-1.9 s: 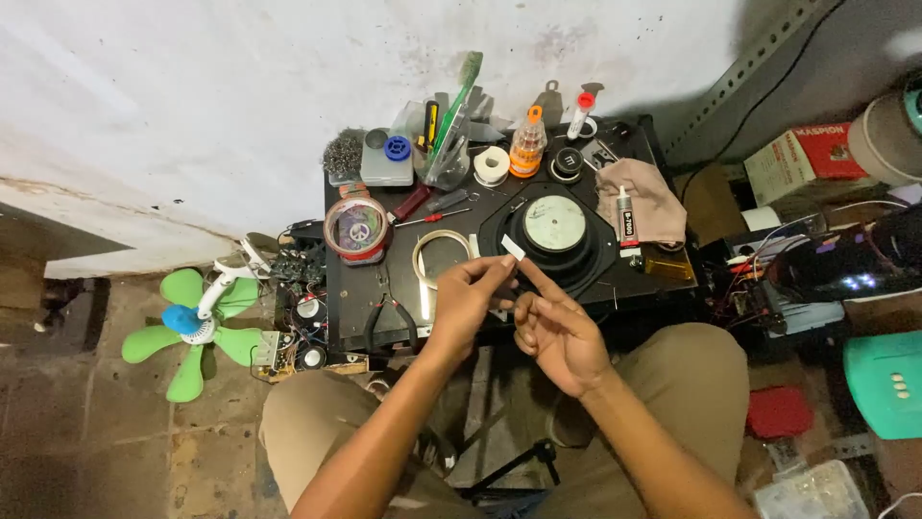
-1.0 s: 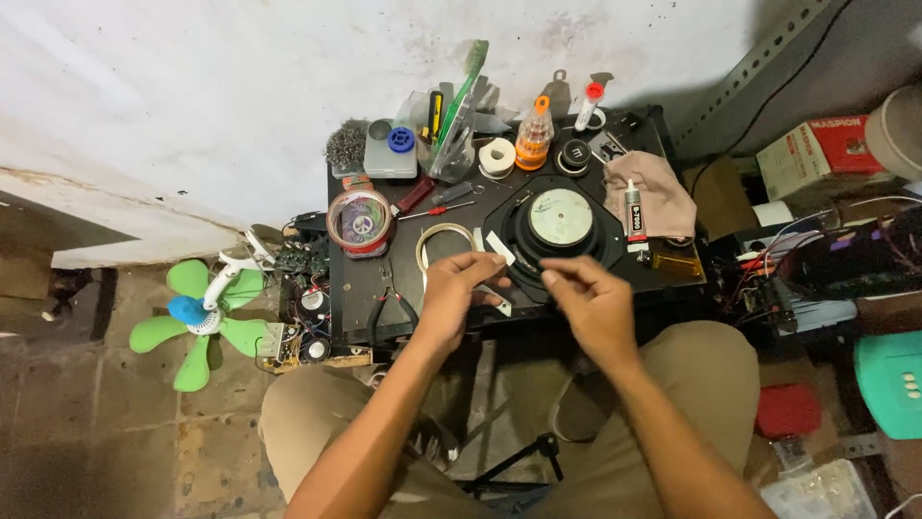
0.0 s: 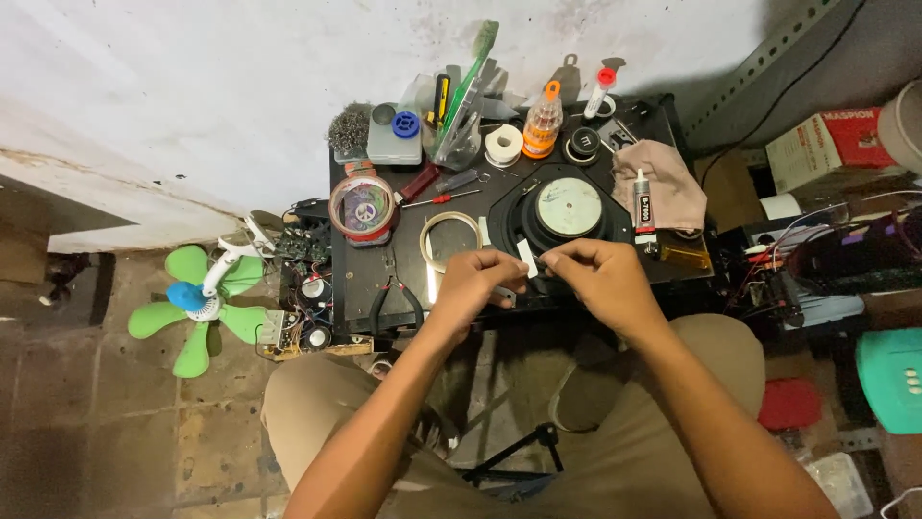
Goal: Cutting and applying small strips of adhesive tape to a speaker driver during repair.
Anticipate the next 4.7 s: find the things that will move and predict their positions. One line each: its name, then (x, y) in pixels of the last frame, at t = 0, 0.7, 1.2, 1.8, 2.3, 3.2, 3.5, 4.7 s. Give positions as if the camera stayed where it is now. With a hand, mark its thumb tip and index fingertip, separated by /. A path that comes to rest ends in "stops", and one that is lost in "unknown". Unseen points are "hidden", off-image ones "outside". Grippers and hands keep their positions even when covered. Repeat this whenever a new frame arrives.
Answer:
small white tape strip: (527, 258) (539, 270) (531, 265) (529, 256) (511, 235) (519, 234) (520, 242) (478, 199)
left hand: (524, 267)/(527, 269) (531, 287)/(535, 283) (510, 255)/(512, 255) (520, 255)/(521, 259) (503, 235)/(506, 242) (513, 240)/(515, 239) (506, 233)/(512, 244) (473, 220)/(475, 207)
right hand: (554, 257)/(544, 257) (552, 278)/(545, 275) (542, 272)/(536, 267) (548, 265)/(539, 262) (562, 270)/(554, 262) (545, 271)/(538, 259) (549, 263)/(541, 253) (561, 235)/(578, 218)

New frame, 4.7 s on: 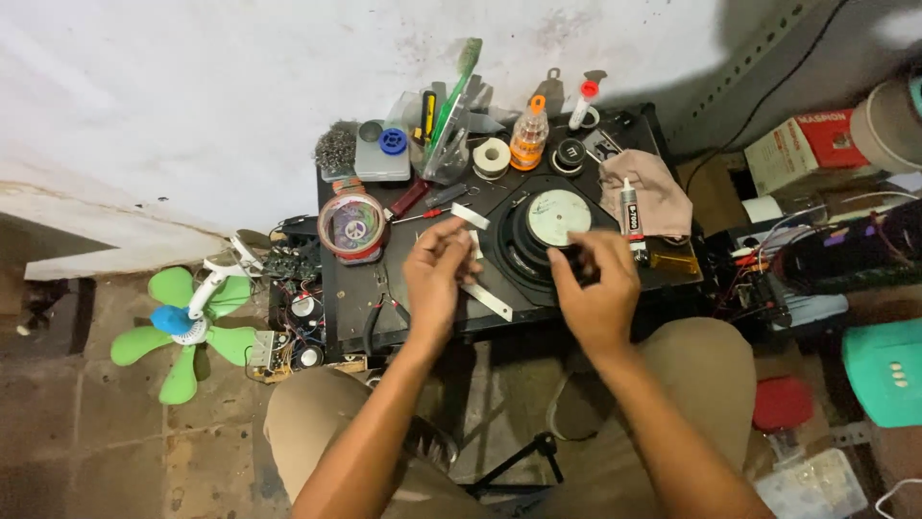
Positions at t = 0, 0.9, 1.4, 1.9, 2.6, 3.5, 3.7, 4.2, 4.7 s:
small white tape strip: (470, 216) (466, 227) (464, 232) (504, 261) (512, 269) (511, 267) (512, 266) (515, 266) (525, 276)
left hand: (465, 237)/(466, 224) (472, 299)/(440, 239) (485, 286)/(460, 239) (497, 286)/(497, 267) (507, 298)/(509, 272) (507, 301)/(507, 271) (506, 301)/(507, 271) (511, 305)/(511, 270) (514, 311)/(517, 279)
right hand: (553, 249)/(570, 232) (532, 249)/(552, 185) (532, 255)/(559, 186) (547, 285)/(540, 279) (535, 288)/(527, 284) (527, 291)/(522, 283) (528, 288)/(524, 283) (528, 286)/(524, 284) (534, 295)/(531, 292)

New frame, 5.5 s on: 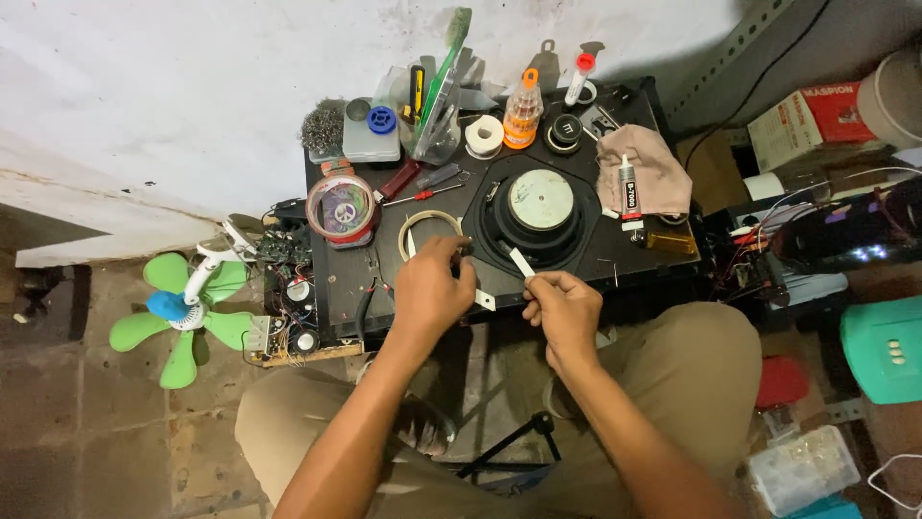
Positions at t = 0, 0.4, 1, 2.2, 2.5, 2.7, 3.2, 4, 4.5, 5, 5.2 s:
small white tape strip: (521, 262) (516, 255) (506, 248) (418, 229) (351, 202) (322, 193) (321, 191) (338, 194) (346, 204) stops
metal tweezers: (411, 249) (411, 249) (411, 249) (411, 249) (411, 249) (411, 249) (411, 249) (420, 258) (399, 243) (374, 257) (373, 257)
thin beige tape roll: (429, 239) (429, 239) (429, 239) (429, 239) (429, 239) (430, 238) (433, 206) stops
left hand: (465, 263)/(471, 245) (467, 265)/(472, 246) (469, 264)/(471, 246) (416, 234)/(417, 236) (350, 211)/(358, 215) (328, 214)/(333, 210) (323, 211)/(330, 198) (328, 215)/(347, 197) (343, 217)/(348, 214) stops
right hand: (530, 283)/(528, 281) (523, 275)/(522, 271) (512, 265)/(512, 262) (433, 254)/(431, 247) (422, 278)/(425, 267) (423, 275)/(424, 262) (405, 266)/(423, 256) (416, 242)/(424, 242) (410, 255)/(399, 228) (375, 265)/(369, 254) (373, 264)/(369, 254)

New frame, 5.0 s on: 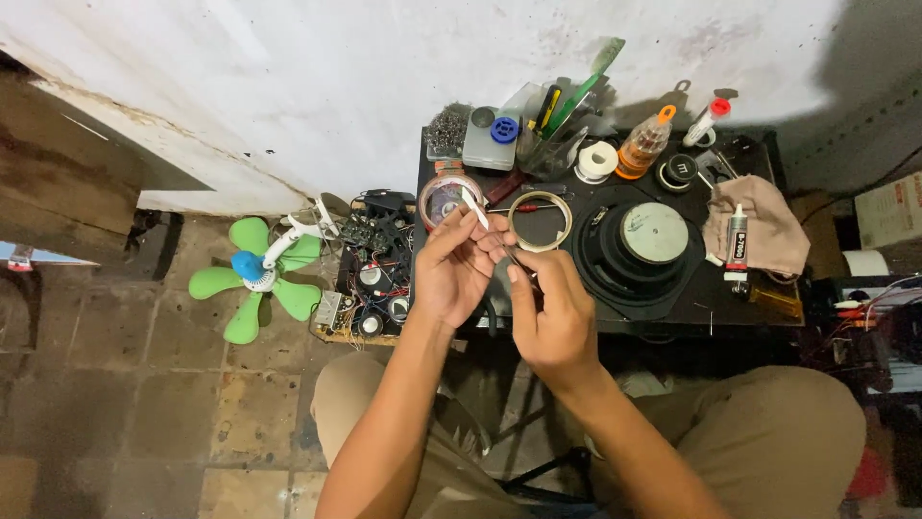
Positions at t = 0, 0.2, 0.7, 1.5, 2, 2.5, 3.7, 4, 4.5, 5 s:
small white tape strip: (475, 208) (475, 207) (474, 206) (478, 203) (481, 202) (507, 182) (559, 217) (582, 212) (575, 233) (570, 233)
metal tweezers: (514, 259) (516, 259) (520, 257) (516, 240) (518, 242) (559, 252) (605, 258) (625, 267) (637, 276) (630, 275)
left hand: (472, 216)/(479, 218) (471, 215)/(480, 215) (478, 219)/(484, 217) (481, 213)/(483, 218) (484, 214)/(486, 219) (518, 222)/(513, 191) (551, 242)/(555, 223) (587, 259)/(579, 215) (579, 253)/(578, 242) (577, 249)/(573, 244)
right hand: (517, 268)/(512, 256) (516, 266)/(513, 256) (517, 265)/(512, 254) (522, 256)/(517, 245) (522, 254)/(514, 250) (558, 272)/(550, 269) (588, 274)/(577, 269) (606, 283)/(595, 281) (619, 292)/(611, 276) (614, 291)/(605, 275)

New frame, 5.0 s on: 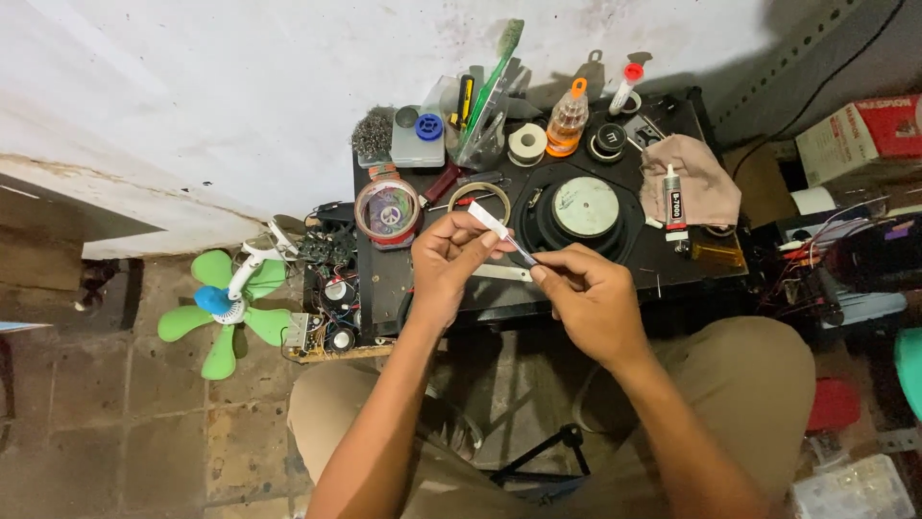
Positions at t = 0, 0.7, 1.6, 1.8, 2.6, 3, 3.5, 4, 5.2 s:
small white tape strip: (488, 219) (497, 220) (486, 220) (485, 220) (496, 233) (506, 229) (517, 230) (528, 217) (561, 253)
metal tweezers: (524, 254) (526, 251) (519, 250) (518, 251) hidden hidden hidden hidden (577, 296)
left hand: (496, 234)/(494, 229) (498, 240)/(497, 227) (481, 237)/(490, 231) (480, 236)/(489, 232) (509, 247)/(494, 243) (504, 251)/(504, 235) (505, 254)/(516, 236) (509, 248)/(516, 233) (583, 304)/(590, 303)
right hand: (540, 269)/(530, 255) (539, 262)/(531, 256) (533, 266)/(527, 252) (532, 267)/(526, 254) (521, 262)/(514, 251) (532, 251)/(525, 254) (539, 252)/(530, 255) (544, 250)/(538, 246) (595, 323)/(583, 317)

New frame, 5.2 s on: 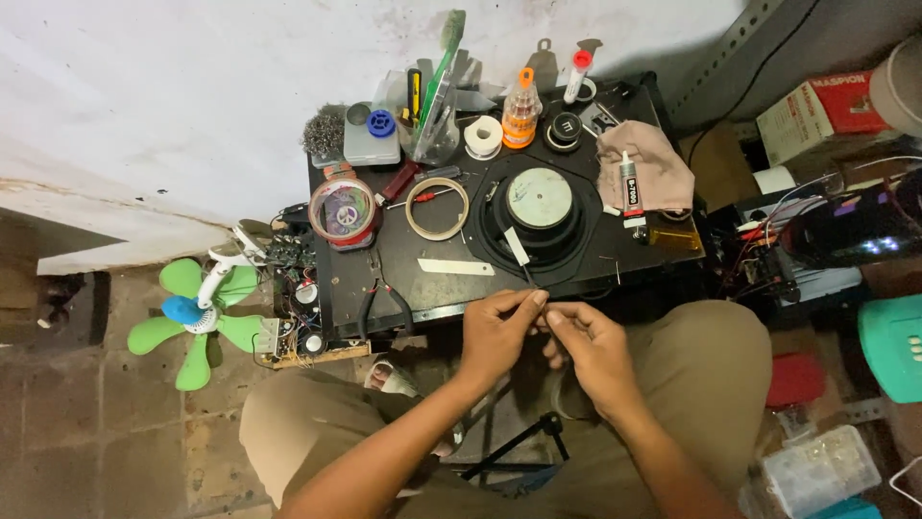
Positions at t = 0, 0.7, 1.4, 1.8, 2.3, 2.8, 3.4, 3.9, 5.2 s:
left hand: (538, 295)/(545, 294) (543, 299)/(544, 300) (474, 265)/(477, 252) (472, 265)/(474, 250) (475, 267)/(476, 250) (477, 265)/(476, 246) (484, 266)/(486, 245) (492, 270)/(497, 245) (495, 267)/(502, 244)
right hand: (551, 313)/(541, 308) (558, 318)/(549, 320) (556, 305)/(546, 306) (546, 296)/(539, 299) (537, 293)/(530, 296) (534, 293)/(529, 293) (534, 293)/(528, 293) (536, 290)/(531, 292) (540, 287)/(535, 288)

